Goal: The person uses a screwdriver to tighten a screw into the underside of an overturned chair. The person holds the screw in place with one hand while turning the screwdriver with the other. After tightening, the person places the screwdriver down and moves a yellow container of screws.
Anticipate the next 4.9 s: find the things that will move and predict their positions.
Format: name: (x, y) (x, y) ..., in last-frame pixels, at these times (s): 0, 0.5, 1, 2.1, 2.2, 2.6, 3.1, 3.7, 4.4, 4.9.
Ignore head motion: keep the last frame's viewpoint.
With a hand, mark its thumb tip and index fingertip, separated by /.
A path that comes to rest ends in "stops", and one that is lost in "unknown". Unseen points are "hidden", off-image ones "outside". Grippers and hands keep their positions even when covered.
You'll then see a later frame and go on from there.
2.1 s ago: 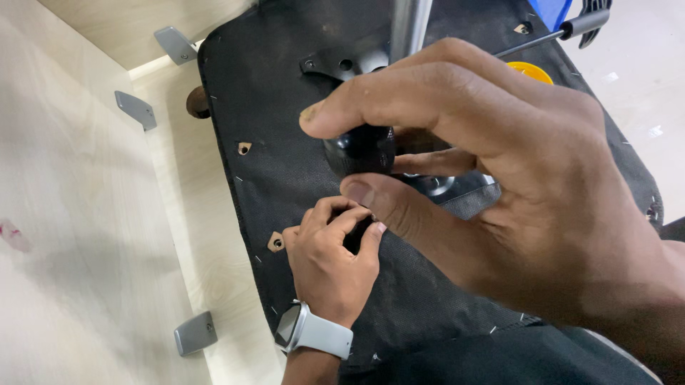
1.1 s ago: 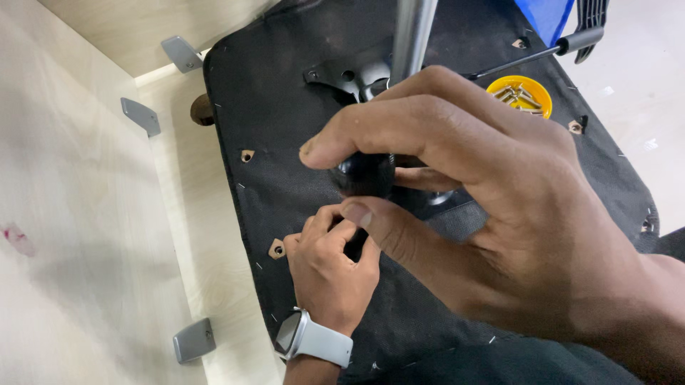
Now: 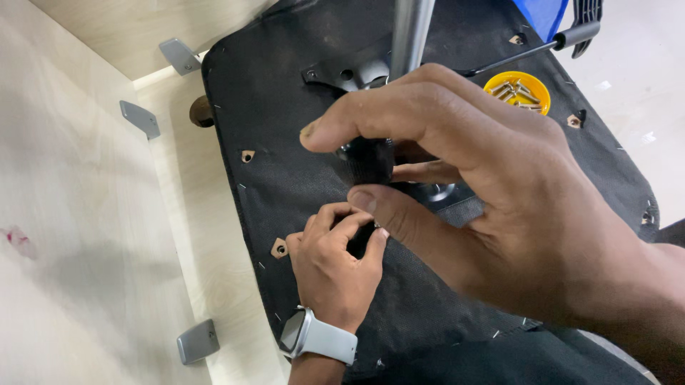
black-handled screwdriver: (366, 164) (371, 165) (354, 175) (373, 156) (375, 165) (370, 153) (385, 170) (384, 176) (393, 153) (389, 182)
left hand: (385, 233)/(370, 217) (381, 234)/(369, 219) (379, 232)/(369, 219) (380, 230)/(370, 220) (379, 232)/(366, 219) (383, 231)/(370, 220) (380, 231)/(365, 219) (376, 232)/(366, 222) (381, 230)/(370, 220) (362, 244)/(363, 216)
right hand: (355, 195)/(330, 127) (365, 192)/(335, 130) (358, 208)/(316, 138) (379, 176)/(340, 113) (362, 197)/(337, 125) (375, 173)/(327, 103) (360, 212)/(347, 139) (376, 203)/(350, 137) (397, 184)/(364, 112) (366, 232)/(355, 153)

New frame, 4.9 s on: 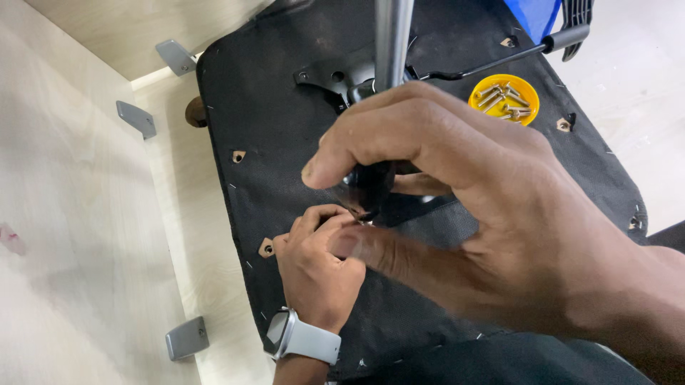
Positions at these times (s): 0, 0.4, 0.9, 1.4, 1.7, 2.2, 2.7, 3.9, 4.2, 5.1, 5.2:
black-handled screwdriver: (365, 187) (365, 184) (363, 168) (366, 179) (372, 157) (372, 167) (381, 177) (390, 174) (383, 169) (361, 175) (360, 171)
left hand: (354, 247)/(354, 218) (366, 234)/(355, 221) (369, 233)/(359, 223) (369, 233)/(356, 225) (369, 234)/(360, 223) (369, 234)/(359, 224) (367, 232)/(357, 223) (370, 231)/(358, 225) stops
right hand: (344, 236)/(331, 160) (357, 217)/(331, 165) (372, 187)/(328, 131) (360, 210)/(338, 149) (386, 186)/(350, 96) (362, 202)/(339, 127) (359, 224)/(336, 143) (364, 207)/(348, 136) (371, 199)/(342, 131) (365, 203)/(313, 135) (365, 198)/(317, 122)

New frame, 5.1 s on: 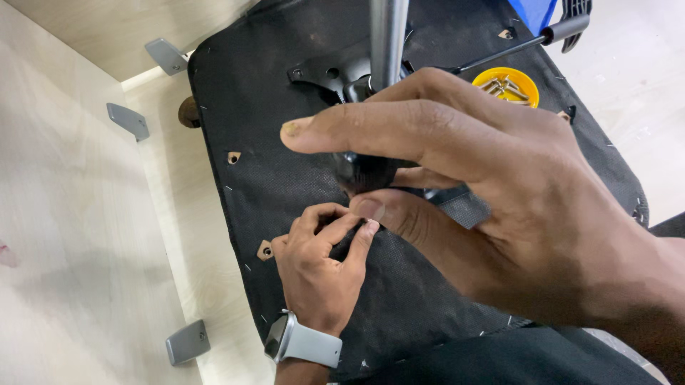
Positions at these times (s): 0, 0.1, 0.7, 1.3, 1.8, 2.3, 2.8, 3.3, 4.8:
black-handled screwdriver: (364, 173) (362, 169) (375, 179) (371, 163) (361, 175) (363, 163) (350, 174) (350, 180) (365, 159)
right hand: (368, 202)/(312, 132) (367, 197)/(317, 118) (355, 220)/(339, 140) (382, 192)/(335, 116) (357, 206)/(319, 123) (387, 182)/(337, 115) (365, 206)/(331, 115) (362, 216)/(319, 133) (380, 187)/(351, 95)

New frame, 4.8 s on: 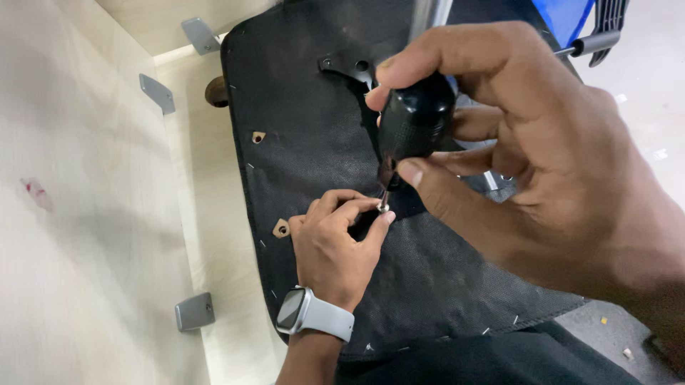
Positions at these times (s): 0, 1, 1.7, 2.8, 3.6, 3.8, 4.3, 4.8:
black-handled screwdriver: (412, 128) (406, 145) (387, 140) (395, 147) (403, 149) (412, 133) (408, 136) (416, 134)
right hand: (420, 159)/(411, 64) (404, 172)/(391, 105) (394, 177)/(371, 85) (377, 185)/(361, 107) (378, 190)/(374, 105) (403, 167)/(395, 69) (423, 153)/(388, 89) (408, 156)/(395, 85)

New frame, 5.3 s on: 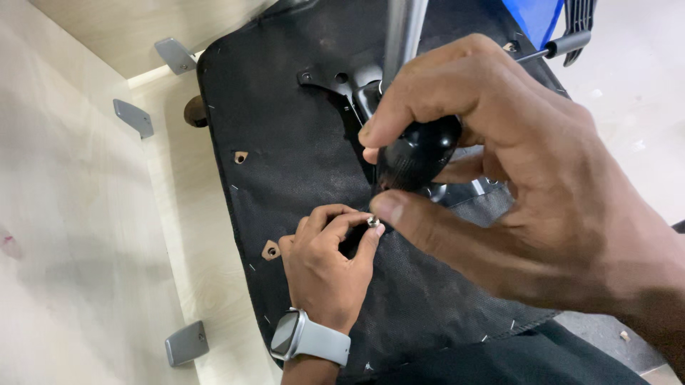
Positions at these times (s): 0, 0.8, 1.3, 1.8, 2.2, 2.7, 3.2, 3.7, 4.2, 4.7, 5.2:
black-handled screwdriver: (414, 157) (423, 145) (415, 149) (399, 139) (410, 150) (419, 142) (406, 152) (404, 152) (412, 160) (423, 154) (409, 138)
right hand: (402, 192)/(387, 127) (377, 193)/(394, 105) (389, 202)/(382, 96) (406, 181)/(367, 71) (373, 205)/(386, 93) (418, 172)/(396, 95) (366, 205)/(373, 113) (373, 191)/(359, 110) (406, 195)/(387, 133) (382, 205)/(405, 106) (406, 172)/(380, 86)

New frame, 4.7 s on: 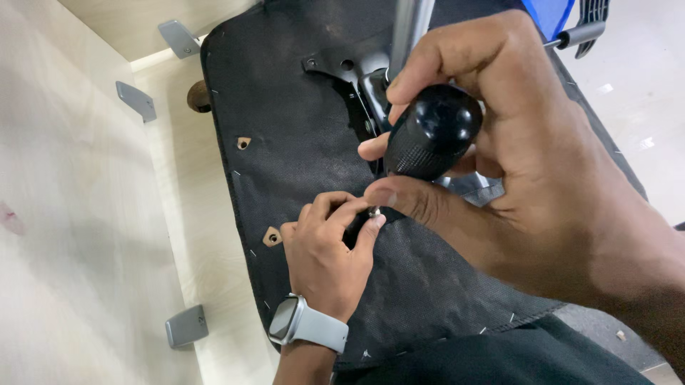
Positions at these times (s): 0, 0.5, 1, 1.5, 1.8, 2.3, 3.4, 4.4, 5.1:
black-handled screwdriver: (428, 138) (414, 121) (408, 117) (392, 121) (394, 122) (395, 112) (387, 125) (394, 124) (402, 136)
right hand: (385, 192)/(411, 88) (410, 157)/(386, 64) (403, 152)/(388, 57) (397, 159)/(361, 43) (376, 172)/(358, 60) (401, 148)/(376, 45) (384, 164)/(369, 45) (430, 150)/(384, 70) (391, 176)/(367, 87)

